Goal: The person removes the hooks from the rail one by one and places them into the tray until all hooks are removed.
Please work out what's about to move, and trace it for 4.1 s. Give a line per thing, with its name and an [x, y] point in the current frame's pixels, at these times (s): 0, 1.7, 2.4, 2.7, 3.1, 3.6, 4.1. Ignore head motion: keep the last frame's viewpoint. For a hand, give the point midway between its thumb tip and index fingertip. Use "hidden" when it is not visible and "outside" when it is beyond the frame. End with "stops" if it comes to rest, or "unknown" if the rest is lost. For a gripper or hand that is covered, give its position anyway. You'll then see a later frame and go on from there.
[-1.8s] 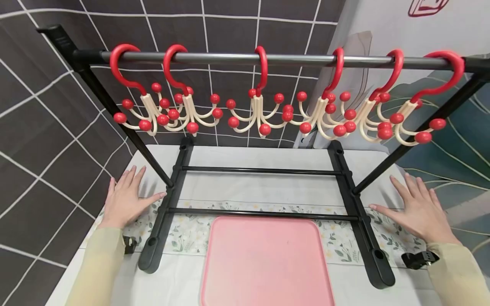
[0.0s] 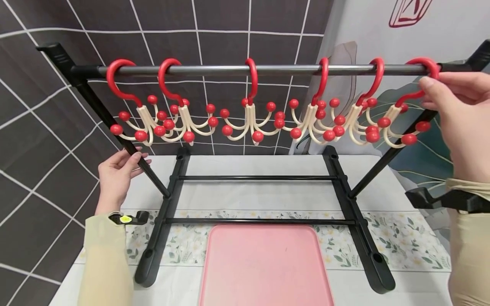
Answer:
red and cream multi-prong hook: [394, 111] [390, 181] [303, 228] [268, 241] [242, 247] [232, 246] [230, 246]
right hand: [437, 74] [432, 161] [319, 209] [278, 227] [249, 237] [239, 240] [251, 220]

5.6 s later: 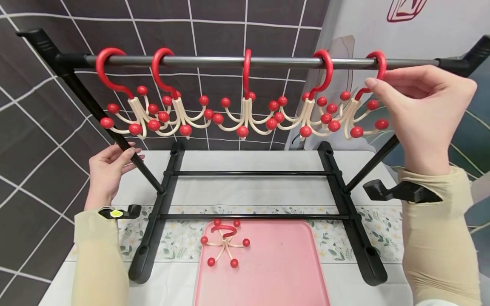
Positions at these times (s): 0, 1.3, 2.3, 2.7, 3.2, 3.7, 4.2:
red and cream multi-prong hook: [353, 105] [371, 100] [385, 126] [353, 154] [316, 178] [291, 198] [270, 222]
right hand: [386, 72] [416, 63] [430, 98] [383, 137] [336, 168] [310, 188] [286, 213]

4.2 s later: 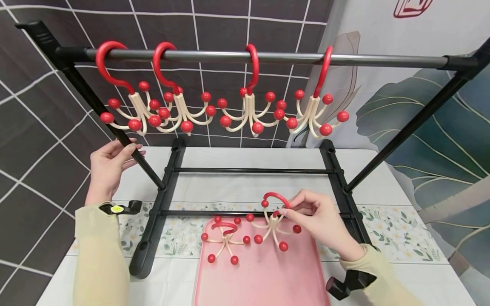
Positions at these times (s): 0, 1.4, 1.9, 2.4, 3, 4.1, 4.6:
red and cream multi-prong hook: [273, 221] [258, 242] stops
right hand: [289, 212] [272, 238] [280, 220] [321, 156] [340, 81] [335, 71] [346, 66]

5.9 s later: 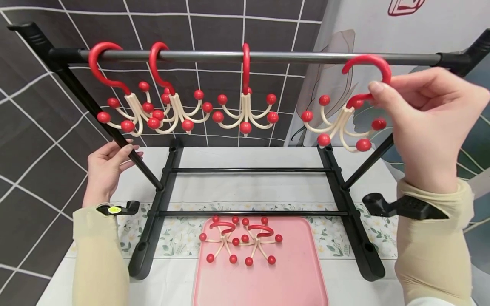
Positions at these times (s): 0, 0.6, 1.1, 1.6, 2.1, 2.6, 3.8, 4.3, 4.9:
red and cream multi-prong hook: [345, 113] [321, 167] [301, 206] [298, 231] [293, 239] stops
right hand: [388, 81] [344, 149] [319, 192] [316, 221] [311, 231] [311, 234] [306, 130] [285, 82] [249, 78]

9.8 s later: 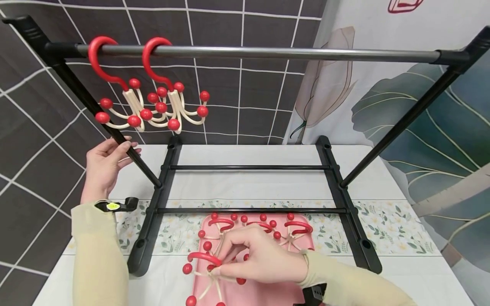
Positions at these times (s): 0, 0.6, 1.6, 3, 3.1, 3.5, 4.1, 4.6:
right hand: [221, 272] [218, 277] [226, 279] [235, 149] [233, 135] [203, 93] [155, 86] unknown

